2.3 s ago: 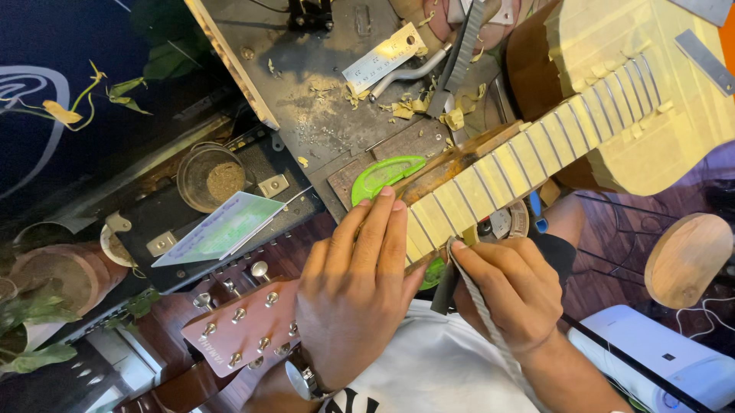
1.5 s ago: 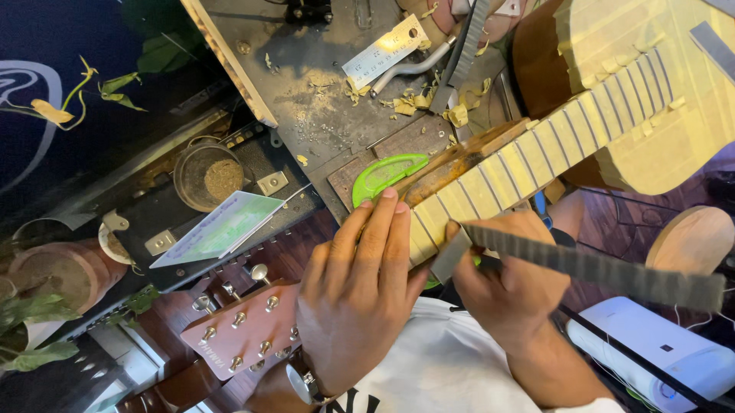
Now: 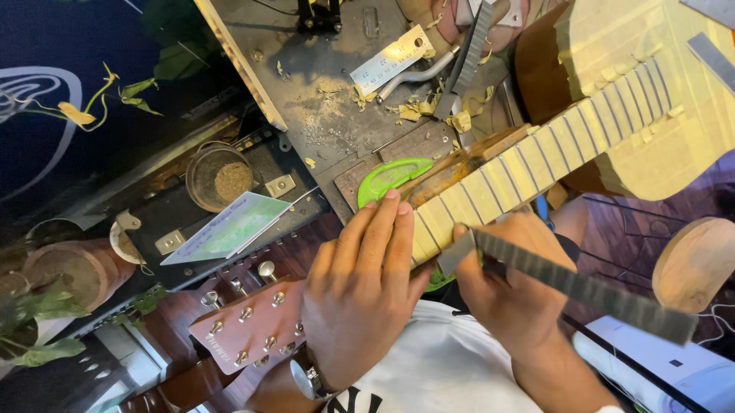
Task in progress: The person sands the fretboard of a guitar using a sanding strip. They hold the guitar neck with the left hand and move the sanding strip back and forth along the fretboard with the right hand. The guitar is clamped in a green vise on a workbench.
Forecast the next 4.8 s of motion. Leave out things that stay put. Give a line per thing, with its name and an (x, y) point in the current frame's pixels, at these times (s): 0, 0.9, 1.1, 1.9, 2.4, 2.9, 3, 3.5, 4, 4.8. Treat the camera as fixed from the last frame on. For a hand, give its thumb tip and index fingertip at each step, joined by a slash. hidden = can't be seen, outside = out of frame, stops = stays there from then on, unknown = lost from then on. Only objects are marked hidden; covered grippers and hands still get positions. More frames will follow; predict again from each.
long gray sanding strip: (557, 278) (525, 205) (562, 265) (565, 276) (527, 219) (520, 266) (576, 295) (488, 329) (512, 319) (550, 266)
left hand: (438, 254)/(403, 210) (441, 252)/(407, 208) (436, 253)/(403, 208) (439, 253)/(406, 204) (438, 252)/(409, 208) (432, 252)/(408, 207) (429, 252)/(405, 205) (438, 248)/(408, 204) (437, 248)/(408, 203) (419, 244)/(406, 207)
right hand: (453, 219)/(474, 246) (452, 207)/(467, 232) (458, 221)/(474, 250) (459, 227)/(470, 250) (459, 204)/(469, 228) (463, 220)/(477, 248) (481, 248)/(491, 270) (469, 268)/(471, 246) (465, 256)/(463, 248) (456, 226)/(468, 234)

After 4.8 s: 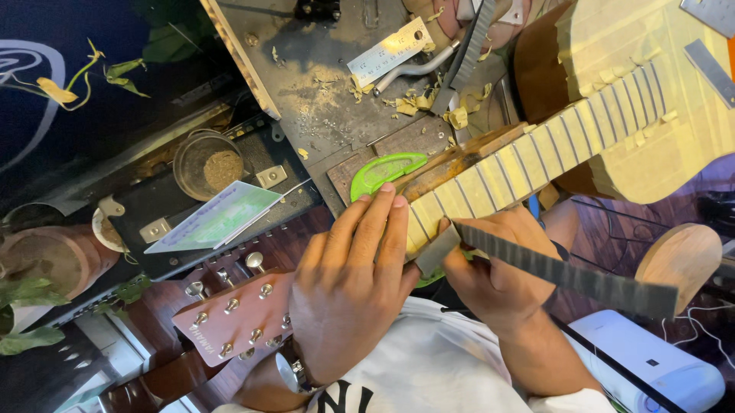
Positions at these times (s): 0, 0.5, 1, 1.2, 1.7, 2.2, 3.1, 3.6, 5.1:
long gray sanding strip: (542, 267) (546, 305) (511, 204) (556, 282) (515, 219) (549, 287) (482, 202) (548, 282) (504, 240)
left hand: (413, 241)/(401, 204) (406, 241)/(401, 200) (424, 252)/(403, 206) (433, 251)/(401, 200) (429, 249)/(400, 209) (426, 246)/(400, 202) (430, 250)/(401, 211) stops
right hand: (450, 224)/(462, 233) (448, 229)/(459, 240) (440, 201)/(459, 223) (447, 222)/(458, 241) (445, 201)/(458, 227) (459, 223)/(475, 264) (451, 203)/(473, 235) (464, 228)/(490, 269) (443, 221)/(446, 224)

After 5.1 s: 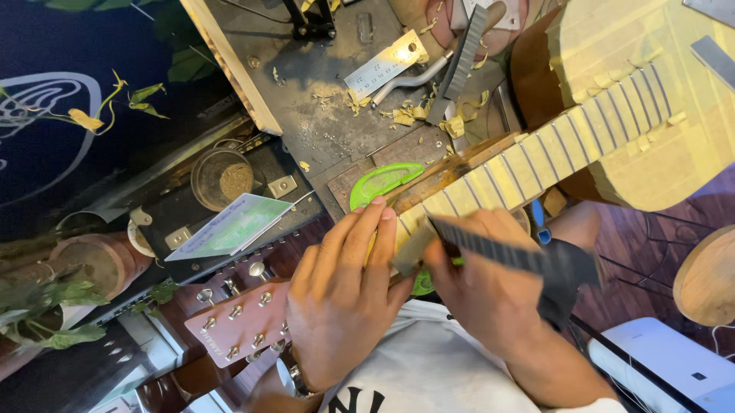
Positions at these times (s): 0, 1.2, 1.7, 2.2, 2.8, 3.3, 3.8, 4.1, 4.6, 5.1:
long gray sanding strip: (496, 251) (482, 314) (449, 248) (453, 185) (568, 277) (560, 245) (559, 250) (556, 260) (554, 283) (512, 211)
left hand: (420, 261)/(390, 217) (423, 256)/(369, 213) (421, 259)/(370, 215) stops
right hand: (435, 232)/(438, 235) (451, 251)/(457, 260) (435, 233)/(436, 231) (436, 215)/(446, 239) (482, 265)/(480, 272) (457, 242)/(463, 251) (455, 235)/(465, 250) (449, 237)/(461, 240) (447, 241)/(457, 249) (441, 225)/(459, 250)

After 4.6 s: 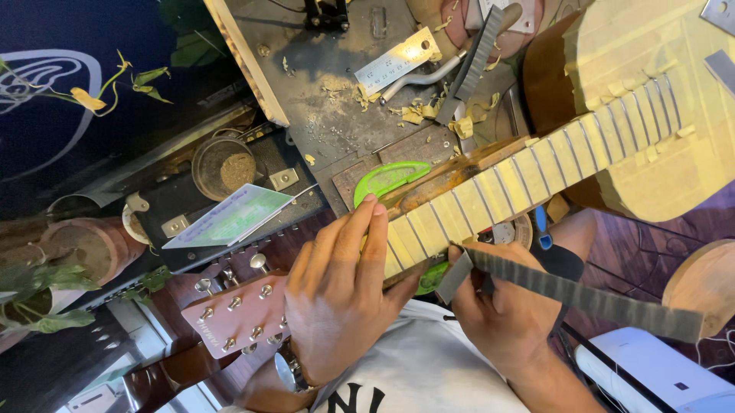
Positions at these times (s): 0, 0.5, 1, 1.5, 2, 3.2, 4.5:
long gray sanding strip: (557, 288) (518, 215) (531, 256) (544, 294) (513, 214) (524, 254) (466, 252)
right hand: (452, 242)/(461, 250) (446, 225)/(463, 251) (458, 237)/(464, 252) (453, 248)/(460, 261) (450, 226)/(457, 262) (452, 234)/(454, 239) (447, 224)/(461, 244)

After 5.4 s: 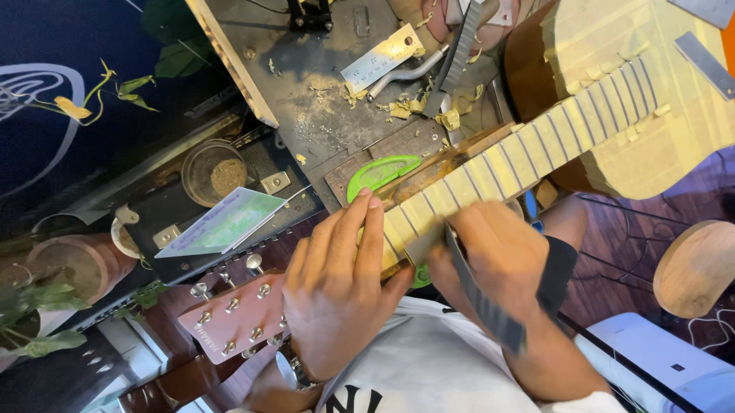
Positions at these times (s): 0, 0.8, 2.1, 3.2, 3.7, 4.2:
long gray sanding strip: (473, 293) (540, 313) (495, 257) (557, 261) (548, 259) (499, 186)
right hand: (438, 222)/(455, 241) (468, 244)/(477, 279) (441, 221)/(441, 230) (456, 236)/(462, 246) (437, 223)/(448, 231) (436, 204)/(450, 222)

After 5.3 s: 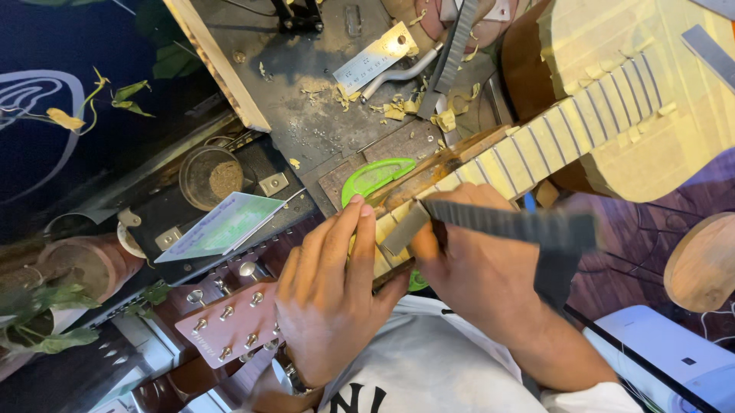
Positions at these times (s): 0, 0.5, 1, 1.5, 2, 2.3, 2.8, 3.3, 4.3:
long gray sanding strip: (494, 221) (529, 290) (575, 295) (545, 282) (481, 308) (427, 257) (549, 307) (561, 283) (574, 293)
right hand: (428, 218)/(441, 230) (440, 246)/(446, 245) (464, 261)/(467, 272) (450, 247)/(451, 254) (443, 251)/(438, 238) (432, 223)/(436, 236) (470, 274)/(461, 269) (449, 249)/(458, 258) (455, 236)/(467, 253)

